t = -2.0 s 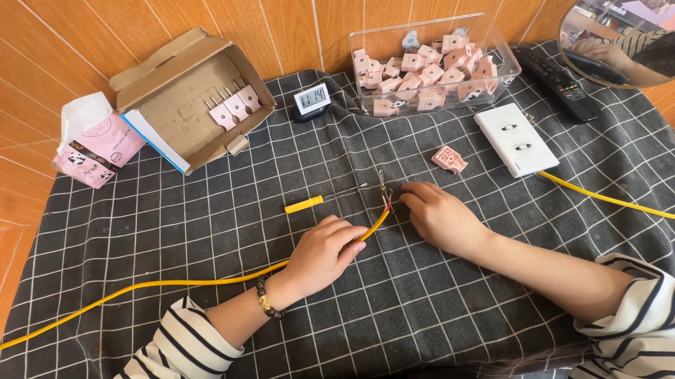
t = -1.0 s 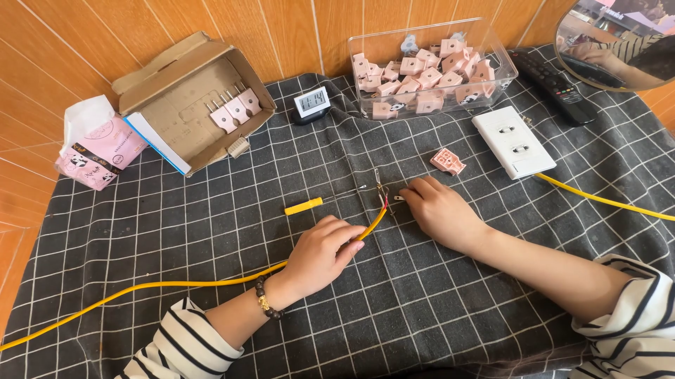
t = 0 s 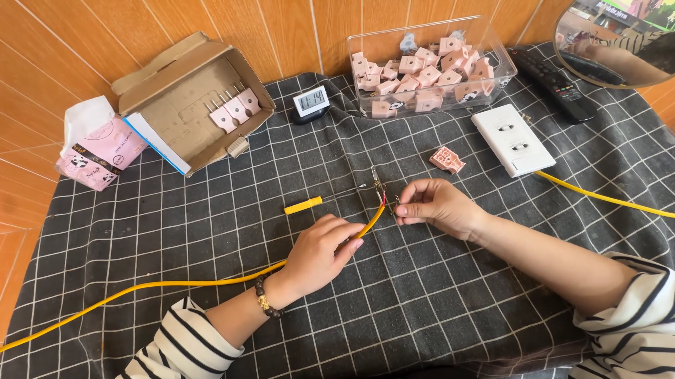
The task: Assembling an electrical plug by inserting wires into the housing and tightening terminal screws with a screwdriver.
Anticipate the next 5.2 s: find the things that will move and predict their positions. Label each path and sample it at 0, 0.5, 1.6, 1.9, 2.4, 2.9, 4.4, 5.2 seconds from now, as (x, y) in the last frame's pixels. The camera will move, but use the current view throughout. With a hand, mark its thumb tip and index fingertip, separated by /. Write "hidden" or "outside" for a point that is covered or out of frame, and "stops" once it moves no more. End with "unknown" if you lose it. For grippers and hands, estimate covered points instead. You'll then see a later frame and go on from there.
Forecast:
yellow and blue screwdriver: (315, 201) (315, 201) (315, 201) (315, 201) (318, 199) (331, 201) (343, 217) (339, 218)
metal plug prong: (395, 210) (400, 203) (401, 193) (401, 195) (399, 197) stops
left hand: (358, 241)/(366, 227) (359, 241)/(366, 228) (360, 250)/(377, 237) (356, 245)/(371, 233) (314, 214)/(326, 190) (332, 211)/(329, 195) (338, 224)/(349, 226) (340, 228)/(340, 195)
right hand: (397, 212)/(398, 206) (397, 205)/(396, 201) (403, 196)/(400, 188) (403, 196)/(396, 193) (401, 196)/(392, 194) (400, 198)/(391, 195) stops

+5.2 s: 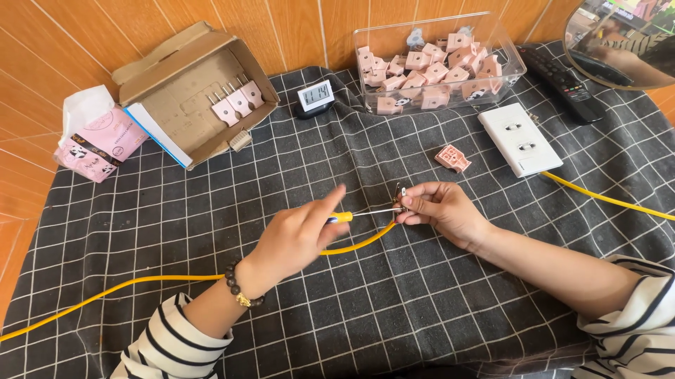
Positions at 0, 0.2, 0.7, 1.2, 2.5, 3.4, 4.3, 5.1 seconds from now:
yellow cable: (208, 277) (206, 278) (206, 276) (205, 279) (211, 284) (214, 292) (222, 294) (228, 296)
yellow and blue screwdriver: (345, 217) (346, 219) (316, 195) stops
pink plug housing base half: (452, 158) (452, 158) (452, 158) hidden (408, 193) (402, 202) (402, 205) (398, 216)
metal plug prong: (402, 199) (401, 200) (403, 196) (387, 187) (399, 187) (404, 194) (407, 192) (401, 204)
left hand: (345, 227)/(345, 193) (346, 228)/(357, 222) (320, 203)/(320, 189) (359, 240)/(357, 236) (365, 243)/(380, 221) (362, 248)/(383, 230) (380, 251)/(387, 242) (405, 162)/(411, 162)
right hand: (403, 199)/(398, 198) (403, 200)/(398, 199) (404, 196)/(398, 194) (431, 169)/(423, 157) (406, 188)/(395, 183) (395, 207)/(385, 200) (399, 195)/(380, 200) (391, 213)/(379, 218)

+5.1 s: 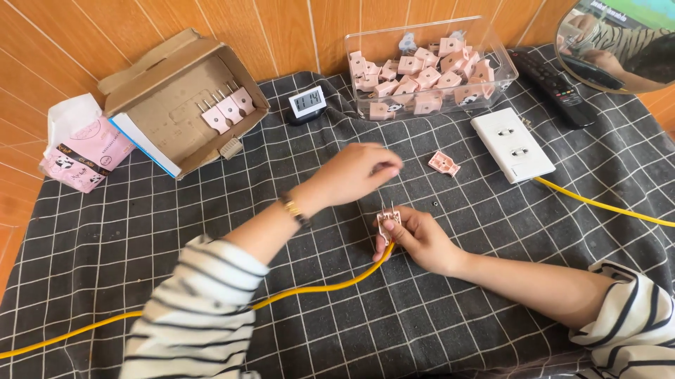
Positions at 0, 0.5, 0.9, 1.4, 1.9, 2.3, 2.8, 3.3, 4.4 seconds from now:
yellow cable: (216, 311) (213, 311) (212, 315) (207, 310) (204, 309) (207, 307) (206, 306) (205, 318) (175, 325)
pink plug housing base half: (389, 225) (386, 228) (386, 227) (386, 222) (391, 218) (392, 220) (394, 219) (392, 316) (387, 288)
pink plug housing cover half: (443, 163) (407, 187) (378, 207) (343, 231) (385, 220) (389, 220) (392, 219) (392, 321) (389, 293)
left hand: (396, 170)/(402, 170) (420, 186)/(415, 180) (354, 201)/(368, 182) (338, 246)/(351, 216) (384, 240)/(388, 212) (392, 238)/(394, 214) (395, 240)/(398, 213) (385, 231)/(393, 218) (365, 239)/(363, 238)
right hand: (382, 222)/(371, 226) (378, 228)/(370, 236) (379, 225)/(366, 227) (380, 218)/(365, 221) (384, 217)/(373, 223) (385, 221)/(374, 223) (377, 227)/(370, 223) (393, 324)/(373, 304) (380, 302)/(369, 284)

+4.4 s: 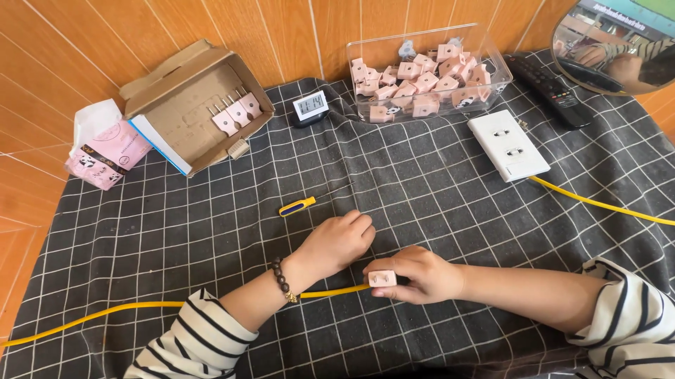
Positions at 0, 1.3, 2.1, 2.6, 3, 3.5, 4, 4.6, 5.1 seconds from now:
yellow cable: (184, 304) (193, 295) (192, 291) (193, 295) (193, 296) (193, 297) (206, 293) (202, 292) (206, 287)
yellow and blue screwdriver: (309, 201) (309, 201) (309, 201) (309, 201) (309, 201) (309, 201) (309, 188) (334, 214) (344, 217)
pink plug housing base half: (382, 277) (381, 223) (362, 208) (376, 227) (376, 226) (376, 225) (389, 201) stops
pink plug housing cover half: (382, 280) (378, 223) (358, 208) (373, 229) (373, 227) (374, 226) (386, 201) stops
left hand: (365, 235)/(362, 234) (376, 236)/(373, 199) (362, 215)/(361, 193) (372, 237)/(375, 212) (372, 234)/(374, 210) (363, 224)/(366, 208) (297, 206)/(307, 185) (335, 216)/(333, 211) (344, 226)/(346, 225)
right hand: (375, 291)/(364, 274) (375, 242)/(379, 194) (376, 237)/(371, 231) (380, 219)/(378, 224) (381, 217)/(372, 225) (371, 246)/(375, 233) (382, 215)/(383, 209) stops

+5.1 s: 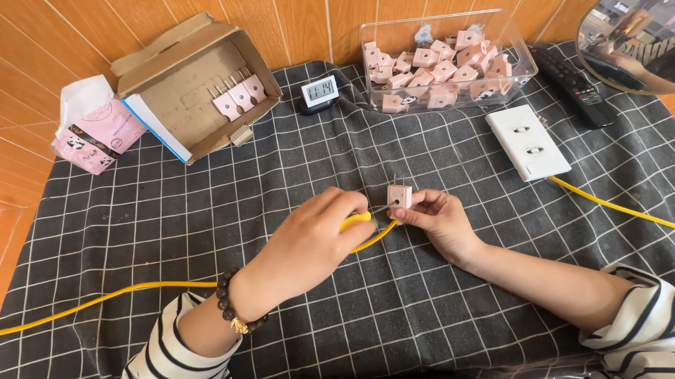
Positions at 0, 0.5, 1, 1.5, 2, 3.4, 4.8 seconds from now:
left hand: (362, 226)/(364, 225) (352, 221)/(352, 209) (365, 218)/(369, 220) (355, 217)/(346, 201) (368, 224)/(369, 223) (359, 215)/(363, 209) (371, 229)/(367, 198)

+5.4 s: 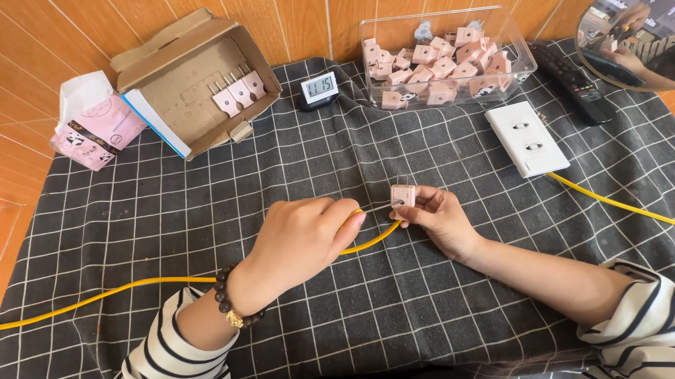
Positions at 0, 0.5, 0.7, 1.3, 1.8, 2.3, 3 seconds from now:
yellow and blue screwdriver: (356, 213) (353, 214) (372, 221) (361, 212) (360, 207) (310, 184) (305, 188)
pink plug housing base half: (406, 197) (404, 197) (403, 197) (406, 195) (406, 195) (407, 191) (424, 204)
pink plug housing cover half: (401, 197) (399, 198) (398, 198) (400, 195) (399, 196) (403, 191) (420, 203)
metal plug prong: (406, 181) (404, 182) (403, 182) (405, 179) (405, 179) (410, 175) (435, 180)
left hand: (358, 216)/(354, 213) (359, 214)/(344, 218) (375, 233)/(369, 242) (357, 218)/(358, 209) (356, 208)/(361, 212) (298, 193)/(308, 180) (403, 258)/(407, 221)
right hand: (395, 211)/(392, 197) (394, 213)/(392, 196) (391, 214)/(391, 198) (393, 210)/(395, 195) (392, 210)/(393, 195) (396, 205)/(399, 194) (424, 204)/(408, 191)

